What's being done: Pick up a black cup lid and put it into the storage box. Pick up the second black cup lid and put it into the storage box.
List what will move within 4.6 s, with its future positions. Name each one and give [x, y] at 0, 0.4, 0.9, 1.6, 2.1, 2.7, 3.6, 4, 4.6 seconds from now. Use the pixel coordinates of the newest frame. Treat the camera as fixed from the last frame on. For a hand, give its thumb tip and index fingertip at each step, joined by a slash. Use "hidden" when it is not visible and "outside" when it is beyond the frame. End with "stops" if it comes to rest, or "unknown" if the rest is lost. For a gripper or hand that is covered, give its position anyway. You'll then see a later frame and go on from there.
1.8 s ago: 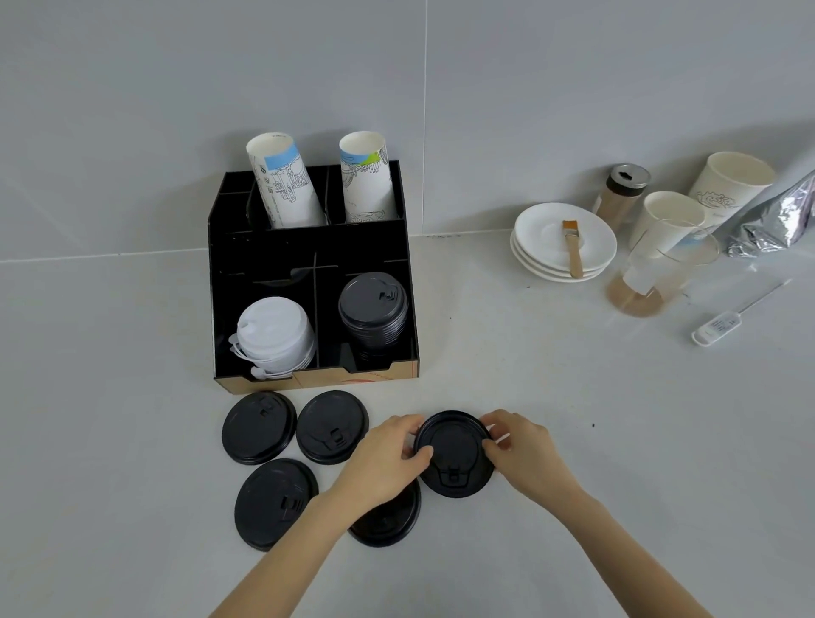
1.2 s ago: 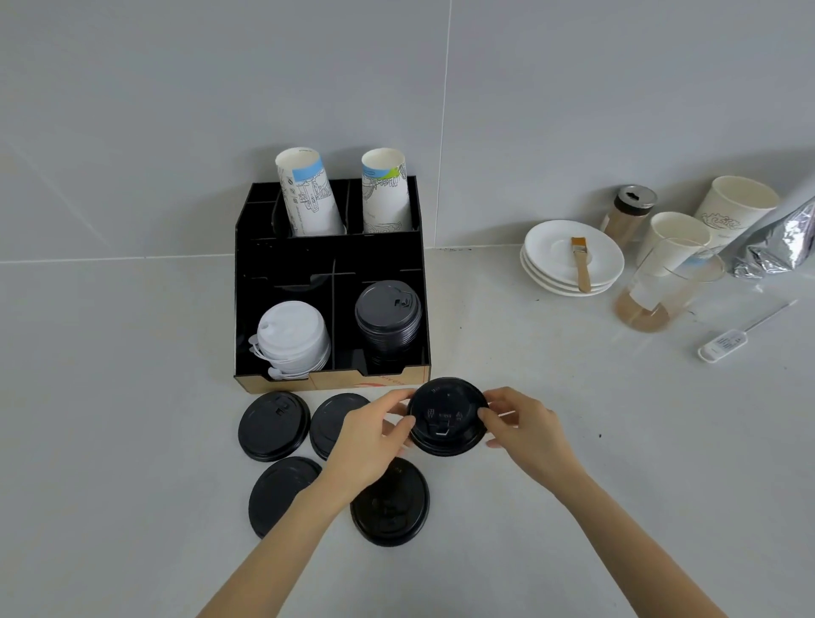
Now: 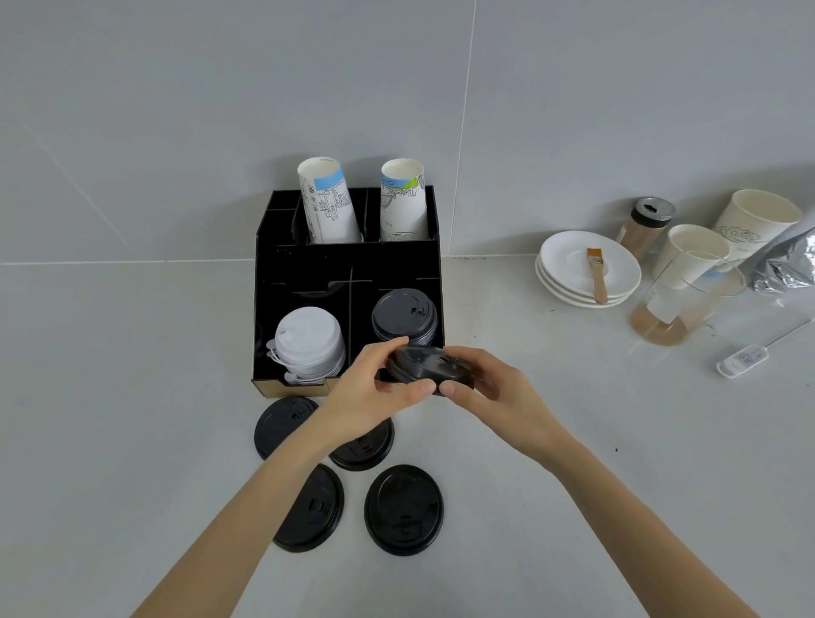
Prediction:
black cup lid: [429, 367] [413, 327] [406, 307] [402, 309] [399, 311] [399, 311] [399, 311] [399, 311] hidden
black cup lid: [362, 441] [362, 441] [362, 441] [362, 441] [362, 441] [356, 434] [369, 399] [390, 362] [405, 304]
left hand: [431, 377]/[411, 330] [403, 345]/[391, 297] [398, 328]/[386, 278] [392, 331]/[379, 280] [344, 389]/[344, 347] [340, 443]/[342, 390] [357, 410]/[343, 355] [389, 373]/[364, 316] [402, 318]/[377, 277]
right hand: [438, 380]/[437, 349] [419, 339]/[423, 307] [402, 326]/[423, 291] [406, 334]/[424, 293] [386, 395]/[394, 351] [357, 451]/[371, 403] [380, 418]/[387, 372] [394, 382]/[400, 329] [417, 317]/[414, 274]

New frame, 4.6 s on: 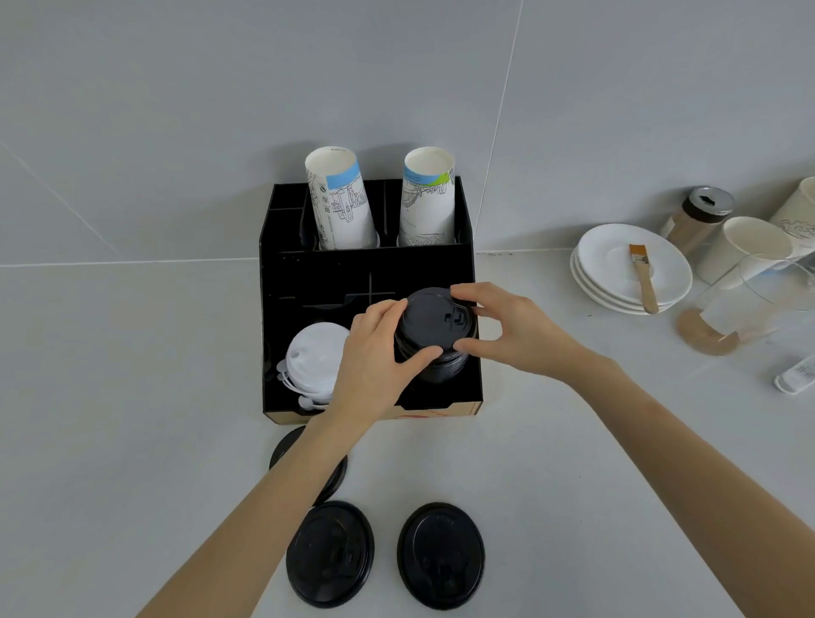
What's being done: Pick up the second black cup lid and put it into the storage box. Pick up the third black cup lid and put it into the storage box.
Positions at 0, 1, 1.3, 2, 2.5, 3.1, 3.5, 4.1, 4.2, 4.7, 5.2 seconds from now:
black cup lid: [441, 556] [441, 556] [441, 556] [444, 554] [456, 528] [451, 488] [451, 416] [440, 321] [439, 320] [437, 329] [432, 332]
left hand: [437, 343]/[405, 293] [423, 369]/[402, 324] [410, 429]/[405, 386] [421, 563]/[422, 490] [466, 570]/[440, 476] [461, 516]/[426, 441] [452, 445]/[419, 370] [439, 346]/[408, 293] [440, 346]/[409, 295] [435, 354]/[406, 306] [396, 384]/[369, 335]
right hand: [454, 343]/[447, 290] [460, 358]/[455, 298] [461, 426]/[453, 366] [465, 553]/[462, 492] [465, 530]/[457, 473] [473, 512]/[471, 456] [476, 442]/[474, 384] [461, 343]/[459, 295] [459, 342]/[458, 296] [458, 348]/[457, 307] [434, 381]/[426, 332]

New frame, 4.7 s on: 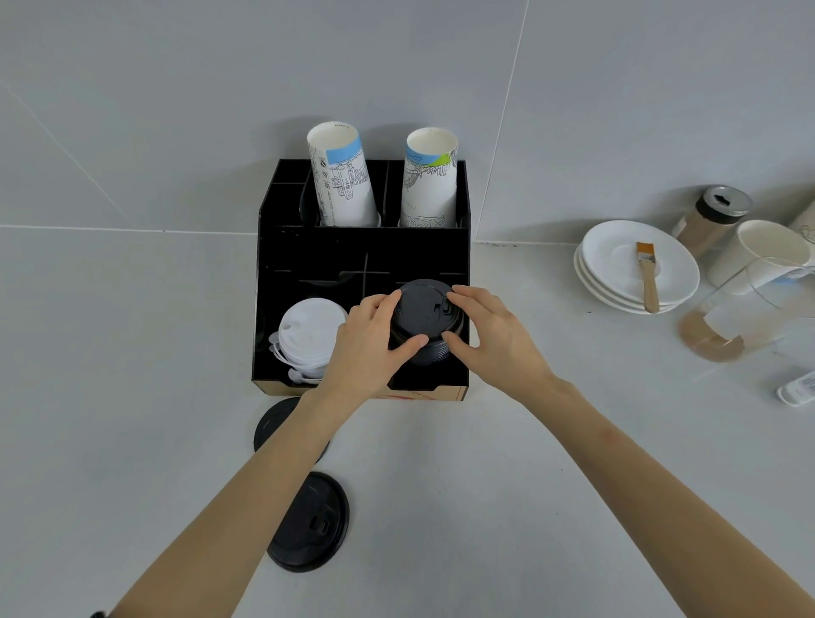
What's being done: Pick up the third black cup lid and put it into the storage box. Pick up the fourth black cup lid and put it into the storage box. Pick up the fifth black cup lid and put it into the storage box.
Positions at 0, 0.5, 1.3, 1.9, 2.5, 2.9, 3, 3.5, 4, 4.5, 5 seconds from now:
black cup lid: [308, 521] [308, 521] [308, 521] [305, 519] [361, 411] [411, 327] [418, 318] [429, 308] stops
left hand: [422, 335]/[398, 285] [379, 359]/[357, 311] [286, 538]/[274, 460] [293, 546]/[285, 465] [346, 442]/[332, 366] [396, 355]/[376, 291] [408, 342]/[385, 282] [420, 327]/[397, 275] [418, 334]/[395, 282] [391, 340]/[367, 285] [280, 410]/[274, 364]
right hand: [445, 330]/[449, 290] [415, 358]/[412, 310] [320, 540]/[330, 468] [313, 544]/[320, 476] [373, 439]/[379, 374] [427, 352]/[427, 296] [434, 338]/[435, 282] [442, 327]/[445, 277] [436, 334]/[443, 283] [420, 338]/[423, 280] [326, 406]/[321, 356]

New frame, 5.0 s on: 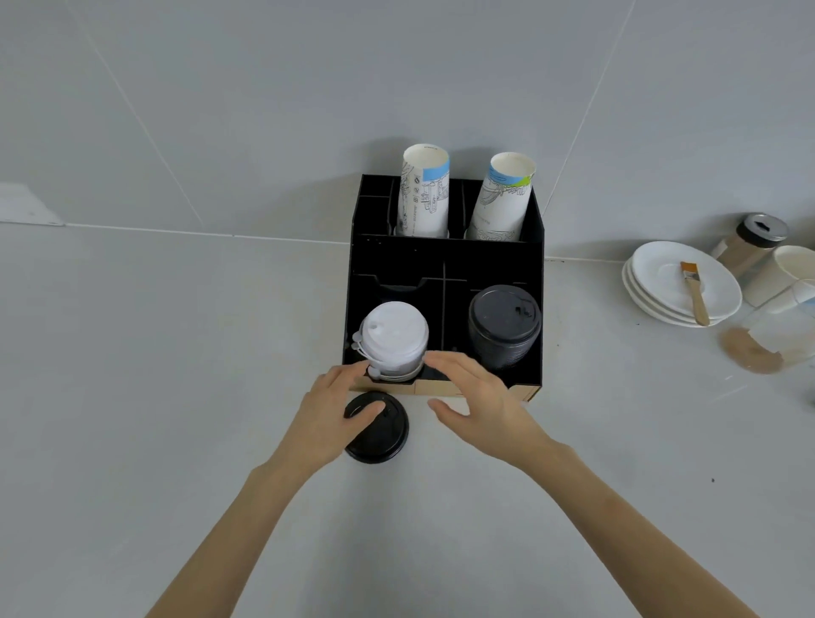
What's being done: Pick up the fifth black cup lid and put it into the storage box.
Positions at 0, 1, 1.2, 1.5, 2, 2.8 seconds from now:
black cup lid: [374, 427] [387, 434] [398, 430] [421, 411] [482, 346] [509, 313]
left hand: [381, 400]/[370, 359] [393, 464]/[373, 408] [397, 460]/[385, 402] [424, 442]/[414, 377] [470, 367]/[465, 315] [496, 328]/[496, 287]
right hand: [429, 397]/[422, 352] [397, 451]/[400, 403] [412, 448]/[416, 400] [441, 431]/[441, 383] [499, 371]/[506, 328] [522, 333]/[536, 299]

